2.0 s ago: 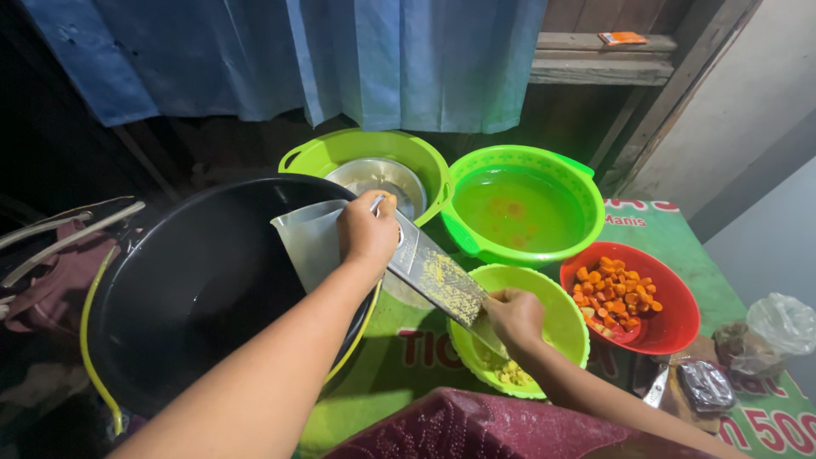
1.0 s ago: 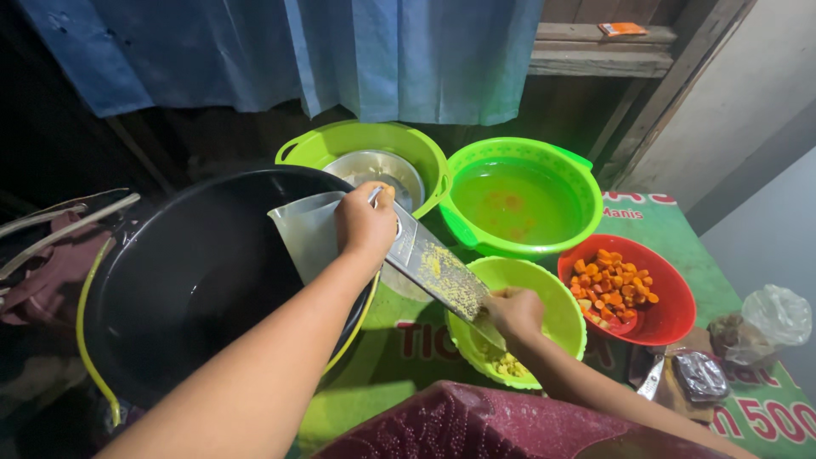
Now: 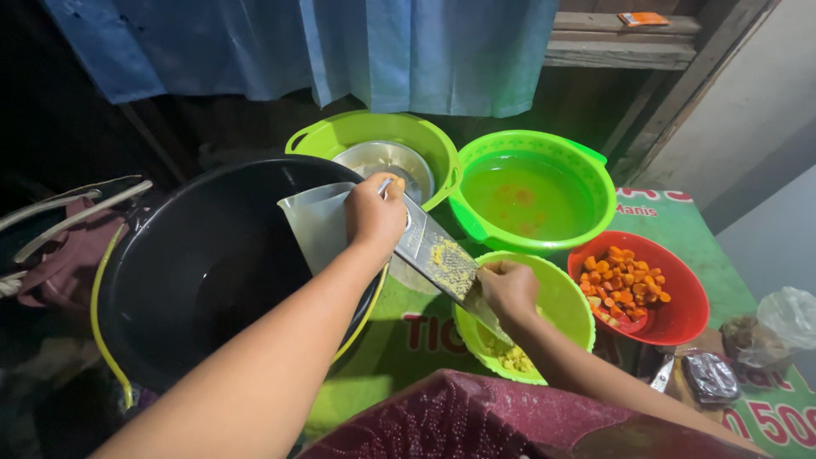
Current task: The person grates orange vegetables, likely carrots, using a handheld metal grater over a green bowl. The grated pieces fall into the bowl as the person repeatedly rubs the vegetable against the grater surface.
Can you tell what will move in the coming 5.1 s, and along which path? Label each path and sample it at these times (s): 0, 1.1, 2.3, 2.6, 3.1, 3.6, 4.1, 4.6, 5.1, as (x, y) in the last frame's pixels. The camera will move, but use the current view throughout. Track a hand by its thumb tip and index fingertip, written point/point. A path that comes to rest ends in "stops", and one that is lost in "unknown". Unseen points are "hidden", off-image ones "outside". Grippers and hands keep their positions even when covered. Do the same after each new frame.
right hand: (477, 270)/(477, 271) (464, 252)/(462, 253) (483, 274)/(476, 264) (468, 273)/(460, 268) (458, 264)/(453, 261) (460, 258)/(456, 255) (470, 269)/(464, 261) stops

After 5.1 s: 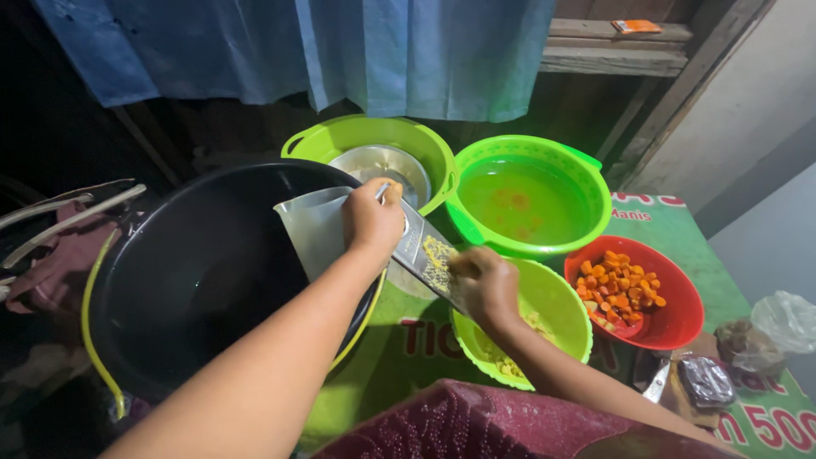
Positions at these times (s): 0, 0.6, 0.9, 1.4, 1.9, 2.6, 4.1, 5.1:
right hand: (462, 275)/(455, 266) (458, 271)/(452, 264) (487, 281)/(481, 278) (490, 286)/(482, 284) (482, 280)/(473, 278) (452, 273)/(449, 272) (484, 287)/(480, 286) (475, 288)/(473, 287)

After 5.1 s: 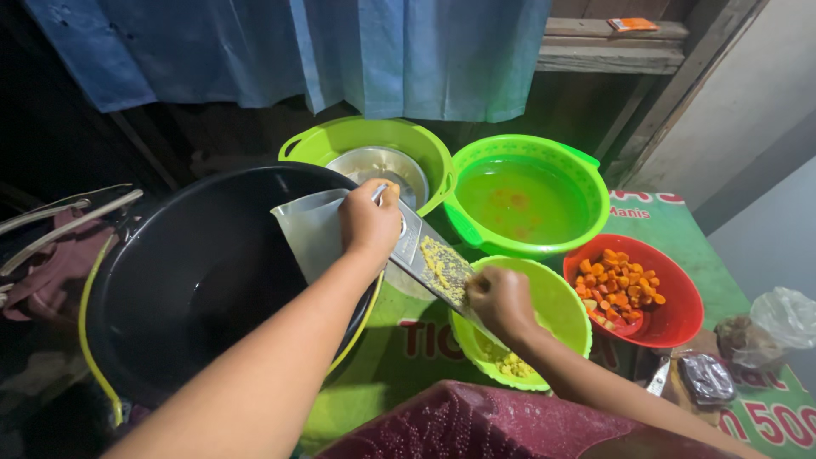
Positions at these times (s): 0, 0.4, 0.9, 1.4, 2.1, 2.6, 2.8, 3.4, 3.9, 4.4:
small yellowish ginger piece: (487, 292) (488, 294) hidden hidden (484, 283) (480, 275) (484, 283) (496, 306) (491, 297) (489, 291)
right hand: (474, 288)/(472, 287) (495, 298)/(487, 294) (472, 291)/(470, 289) (471, 289)/(470, 287) (483, 289)/(480, 286) (475, 271)/(464, 257) (440, 270)/(431, 247) (498, 311)/(493, 300) (492, 300)/(489, 301) (489, 299)/(487, 296)

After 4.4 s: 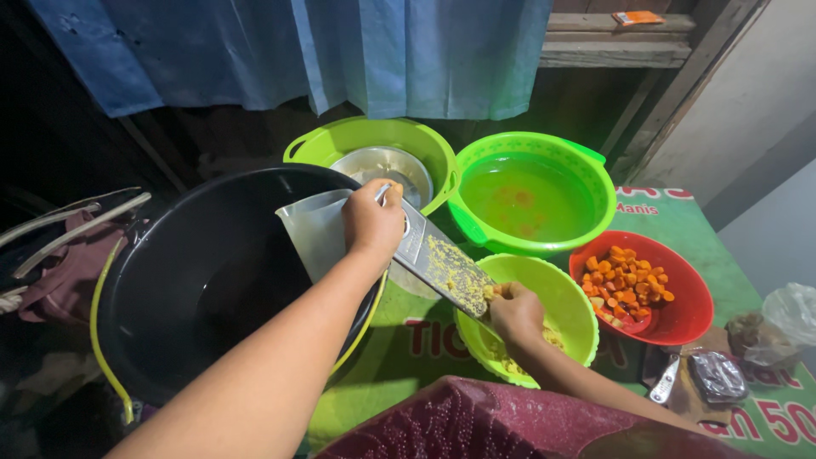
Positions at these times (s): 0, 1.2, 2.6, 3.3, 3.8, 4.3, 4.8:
right hand: (493, 298)/(490, 295) (495, 299)/(495, 297) (512, 327)/(516, 290) (523, 338)/(524, 301) (519, 316)/(510, 307) (536, 291)/(527, 285) (600, 302)/(601, 296)

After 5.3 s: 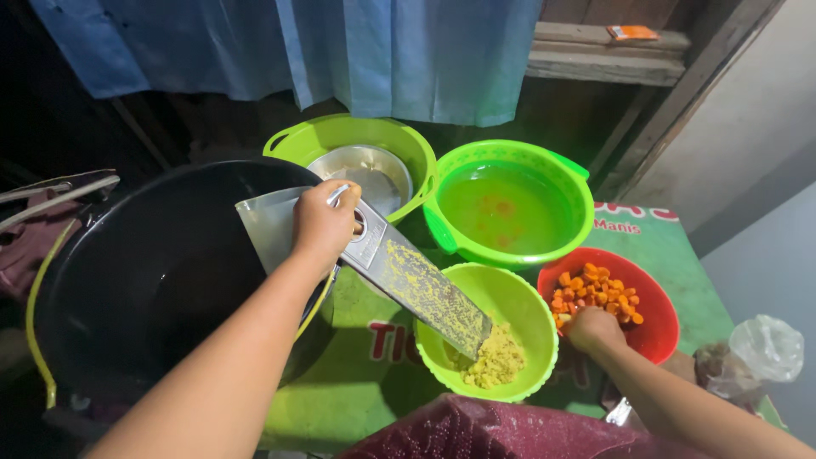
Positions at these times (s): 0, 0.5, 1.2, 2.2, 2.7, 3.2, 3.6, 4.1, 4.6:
small yellowish ginger piece: hidden hidden (576, 320) (554, 293) (497, 294) (437, 295) (459, 313) (450, 300) (452, 299)
left hand: (360, 192)/(360, 192) (358, 196)/(359, 196) (362, 196)/(362, 196) (359, 200)/(355, 200) (350, 200)/(349, 198) (349, 200)/(346, 201) (353, 197)/(350, 199) stops
right hand: (574, 326)/(583, 325) (576, 324)/(580, 326) (580, 330)/(577, 327) (558, 305)/(549, 295) (518, 327)/(505, 316) (439, 301)/(440, 294) (457, 312)/(457, 311) (447, 304)/(449, 303) (450, 305)/(452, 302)

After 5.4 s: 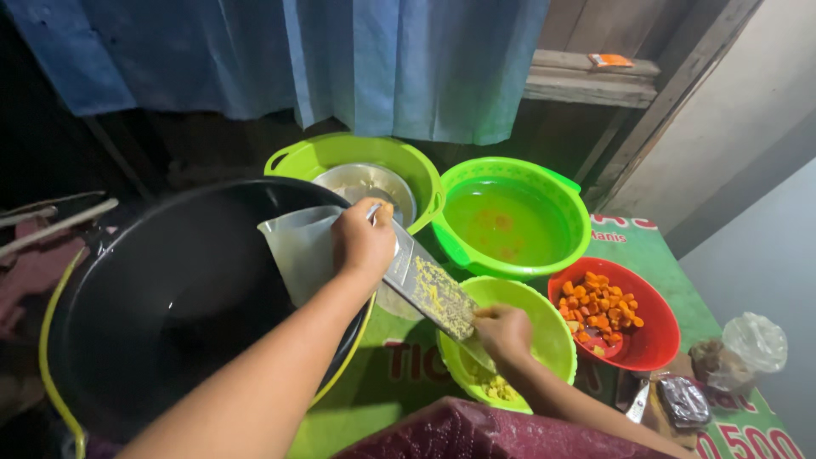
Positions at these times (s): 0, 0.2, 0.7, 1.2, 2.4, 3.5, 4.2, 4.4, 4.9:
right hand: (476, 319)/(475, 314) (468, 318)/(468, 314) (458, 311)/(458, 305) (453, 308)/(452, 303) (456, 314)/(458, 309) (473, 318)/(474, 314) (446, 324)/(420, 281) (473, 363)/(442, 312) (463, 344)/(439, 290)

